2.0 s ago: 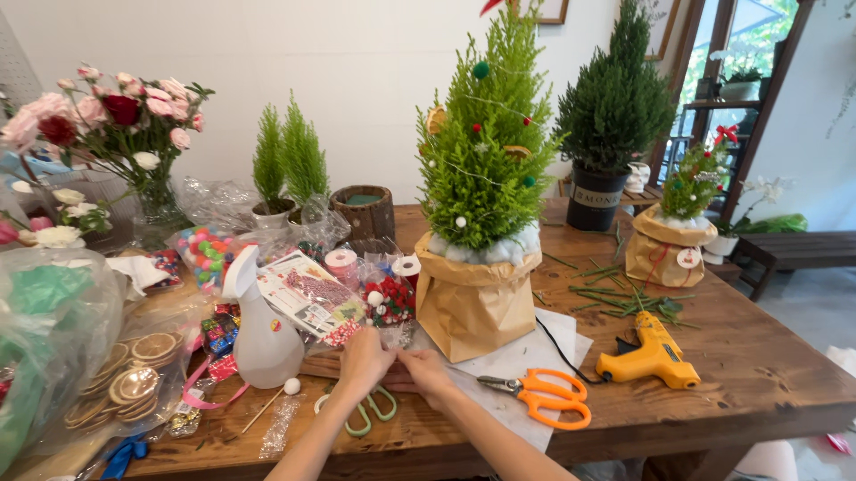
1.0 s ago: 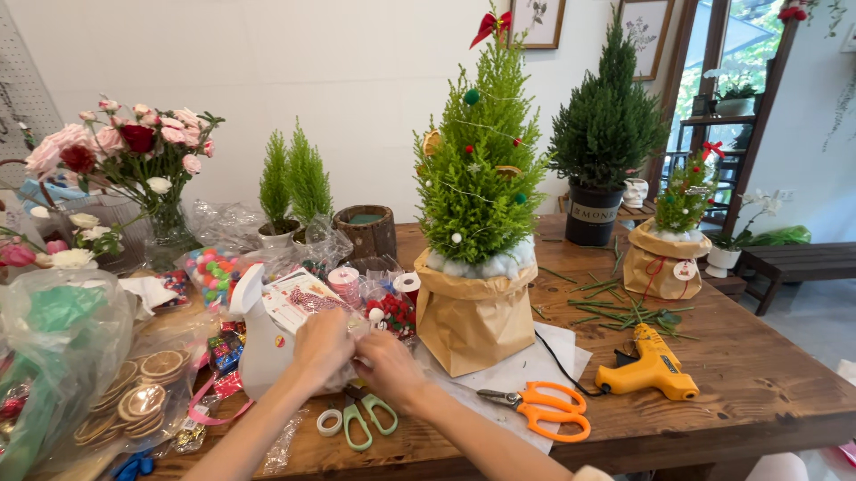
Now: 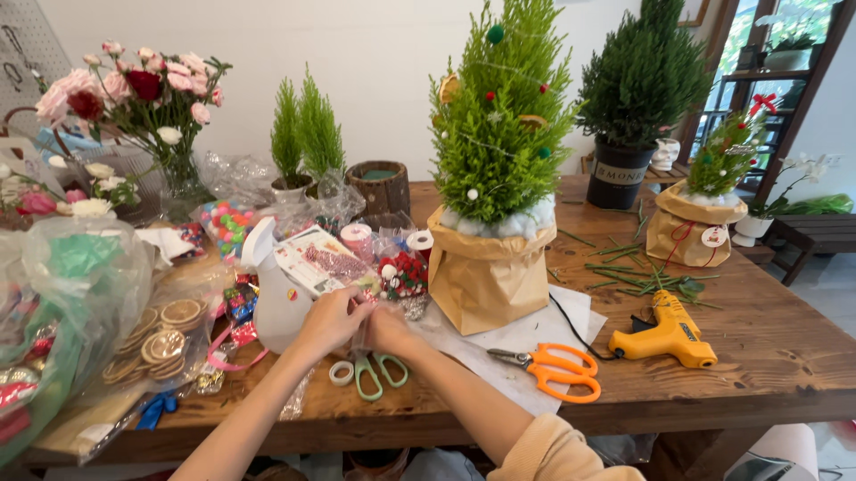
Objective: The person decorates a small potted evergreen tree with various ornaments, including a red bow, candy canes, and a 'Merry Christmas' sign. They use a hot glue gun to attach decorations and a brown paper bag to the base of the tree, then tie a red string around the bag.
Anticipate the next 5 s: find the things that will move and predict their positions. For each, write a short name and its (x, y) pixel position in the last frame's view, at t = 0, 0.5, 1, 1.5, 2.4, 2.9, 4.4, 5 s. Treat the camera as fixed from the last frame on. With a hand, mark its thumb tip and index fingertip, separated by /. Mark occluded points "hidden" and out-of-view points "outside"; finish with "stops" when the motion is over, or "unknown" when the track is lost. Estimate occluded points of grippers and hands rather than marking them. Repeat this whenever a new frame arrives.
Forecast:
cinnamon stick piece: hidden (408, 312) (503, 335) (476, 339) (486, 354) (485, 355) (511, 235) (517, 217)
orange-handled scissors: (551, 369) (551, 369) (551, 369) (557, 376) (539, 391) (536, 384) (535, 369) (535, 369)
yellow hot glue gun: (669, 333) (669, 333) (669, 333) (669, 333) (669, 333) (669, 333) (664, 326) (717, 297)
left hand: (372, 307)/(366, 308) (352, 342)/(351, 319) (493, 342)/(490, 338) (466, 346)/(468, 349) (491, 360)/(486, 354) (489, 360)/(485, 358) (511, 247)/(506, 237) (515, 230)/(512, 227)
right hand: (358, 338)/(367, 319) (423, 326)/(422, 305) (543, 348)/(537, 330) (563, 403)/(551, 379) (511, 391)/(510, 392) (515, 390)/(513, 394) (624, 325)/(676, 332) (656, 304)/(671, 309)

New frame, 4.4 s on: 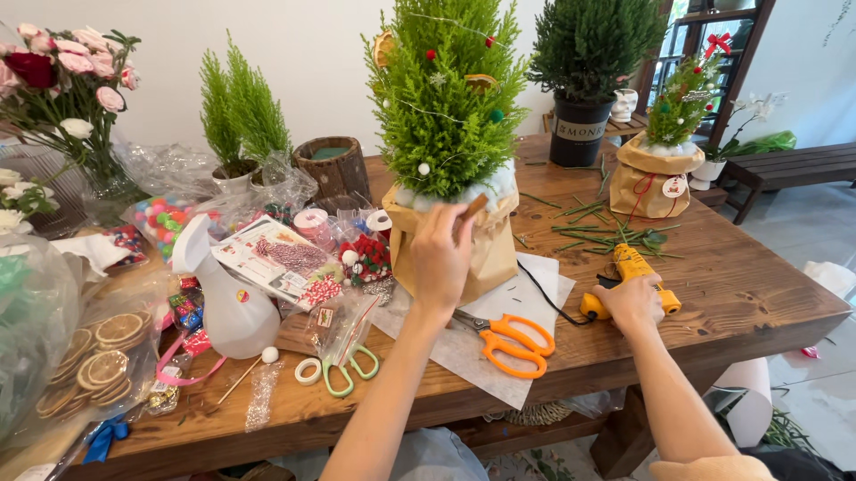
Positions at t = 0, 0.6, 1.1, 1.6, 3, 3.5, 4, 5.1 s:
cinnamon stick piece: (473, 208) (478, 189) (524, 215) (515, 215) (511, 209) (485, 188) (481, 176) (475, 180)
yellow hot glue gun: (634, 283) (685, 253) (638, 256) (626, 257) (608, 259) (635, 252) stops
left hand: (475, 220)/(469, 211) (477, 203)/(473, 200) (524, 231)/(515, 220) (510, 225)/(508, 214) (506, 223)/(503, 213) (484, 200)/(482, 194) (468, 181)/(470, 184) (468, 196)/(473, 188)
right hand: (596, 284)/(646, 286) (625, 263)/(640, 267) (587, 286)/(590, 270) (584, 287)/(583, 282) (579, 293)/(583, 294) (576, 267)/(586, 274) (598, 298)/(595, 281) (605, 299)/(602, 283)

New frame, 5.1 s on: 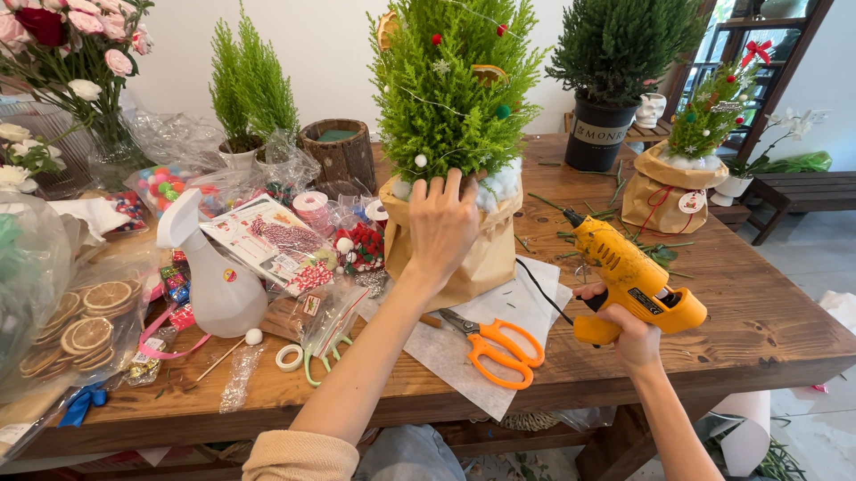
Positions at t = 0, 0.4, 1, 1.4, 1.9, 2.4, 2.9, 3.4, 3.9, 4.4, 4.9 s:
cinnamon stick piece: (431, 321) (431, 321) hidden hidden hidden hidden outside (424, 64) (422, 8) outside outside
yellow hot glue gun: (631, 278) (631, 279) (626, 288) (629, 276) (625, 269) (639, 267) (643, 259) (649, 262) (643, 260) (651, 255) (662, 258)
left hand: (463, 194)/(469, 186) (465, 195)/(469, 184) (456, 279)/(465, 274) (432, 324)/(437, 319) (425, 328)/(430, 327) (354, 265)/(364, 253) (333, 10)/outside (438, 72)/(434, 60) (439, 82)/(437, 71) outside outside
right hand: (598, 314)/(597, 297) (583, 304)/(590, 302) (570, 302)/(589, 296) (595, 304)/(596, 289) (589, 295)/(591, 277) (599, 292)/(601, 275) (601, 285)/(603, 267) (607, 287)/(609, 271) (603, 286)/(604, 271) (610, 283)/(613, 265) (619, 283)/(622, 268)

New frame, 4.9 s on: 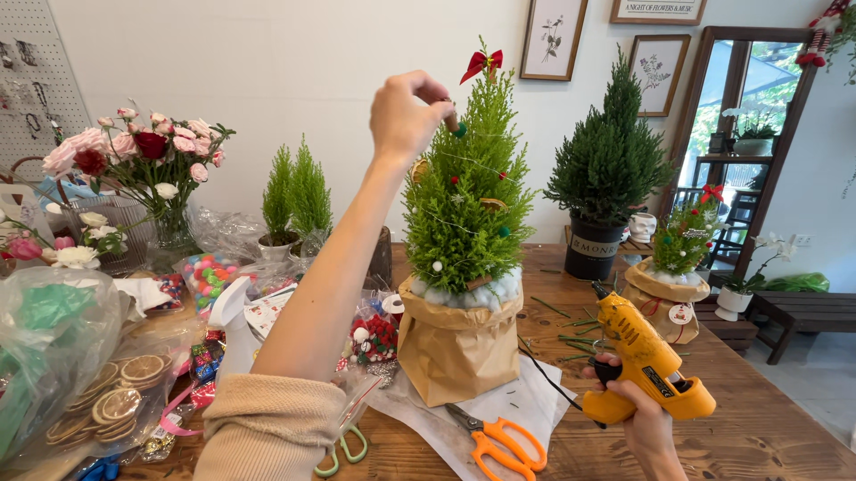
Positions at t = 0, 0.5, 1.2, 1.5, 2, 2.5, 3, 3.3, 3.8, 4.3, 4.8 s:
cinnamon stick piece: (451, 120) (464, 142) (453, 134) (477, 242) (490, 285) (494, 287) (494, 286) (490, 280) (439, 124) (444, 133) (451, 142)
yellow hot glue gun: (646, 359) (640, 361) (625, 345) (610, 343) (584, 343) (585, 343) (586, 346) (584, 349) (601, 372) (605, 373) (607, 374)
left hand: (447, 110)/(449, 103) (459, 132)/(457, 133) (444, 124)/(441, 116) (473, 238)/(479, 226) (487, 278)/(494, 262) (491, 278)/(500, 258) (494, 282)/(500, 251) (490, 276)/(493, 247) (431, 110)/(429, 101) (435, 127)/(436, 126) (445, 136)/(445, 137)
right hand: (610, 381)/(611, 367) (606, 383)/(607, 367) (589, 361)/(589, 347) (580, 362)/(577, 356) (551, 372)/(556, 372) (552, 370)/(559, 372) (551, 371)/(557, 374) (553, 366)/(553, 373) (576, 394)/(570, 385) (583, 397)/(575, 382) (584, 398)/(574, 383)

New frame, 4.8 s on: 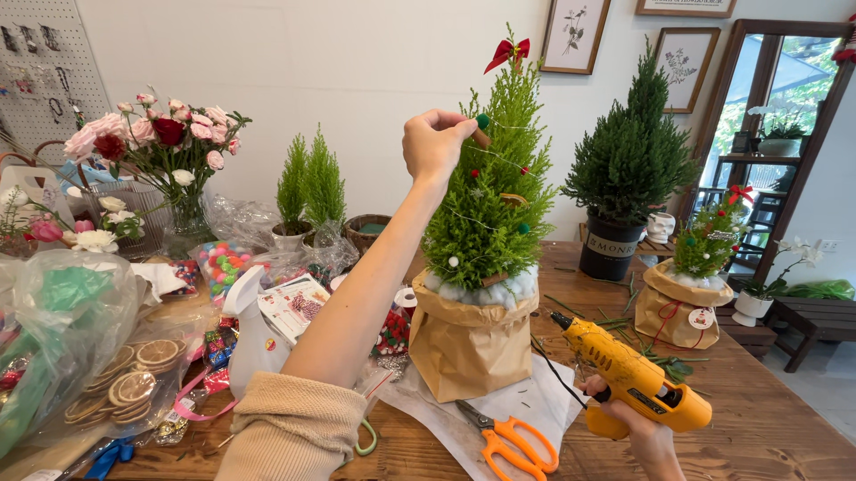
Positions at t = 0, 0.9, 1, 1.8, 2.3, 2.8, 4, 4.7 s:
yellow hot glue gun: (631, 379) (691, 369) (698, 388) (680, 426) (677, 430) (677, 430) (669, 426) (671, 419)
left hand: (472, 131)/(472, 132) (472, 130)/(476, 137) (472, 130)/(476, 138) (478, 130)/(473, 141) (471, 133)/(488, 136) (468, 137)/(466, 138) (460, 142)/(486, 137) (485, 148)/(479, 150)
right hand: (607, 404)/(596, 387) (653, 376)/(668, 367) (671, 381)/(675, 371) (658, 414)/(652, 416) (657, 423)/(650, 423) (658, 421)/(645, 425) (663, 425)/(645, 431) (638, 395)/(654, 400)

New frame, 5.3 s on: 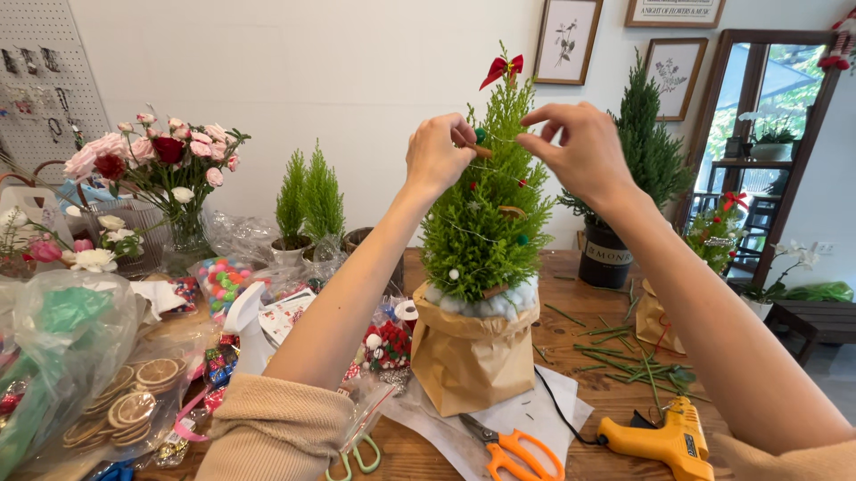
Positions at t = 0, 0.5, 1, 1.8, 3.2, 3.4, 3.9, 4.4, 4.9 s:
left hand: (472, 155)/(474, 145) (456, 147)/(470, 144) (451, 158)/(472, 147) (457, 148)/(477, 154) (435, 145)/(440, 136) (346, 253)/(343, 275) (420, 325)/(420, 325) (481, 144)/(465, 142) (465, 140)/(458, 144)
right hand: (516, 137)/(517, 123) (481, 153)/(494, 137) (473, 155)/(495, 137) (479, 152)/(496, 138) (594, 209)/(587, 210) (566, 382)/(566, 367) (507, 356)/(537, 343) (553, 292)/(581, 271) (572, 275)/(598, 249)

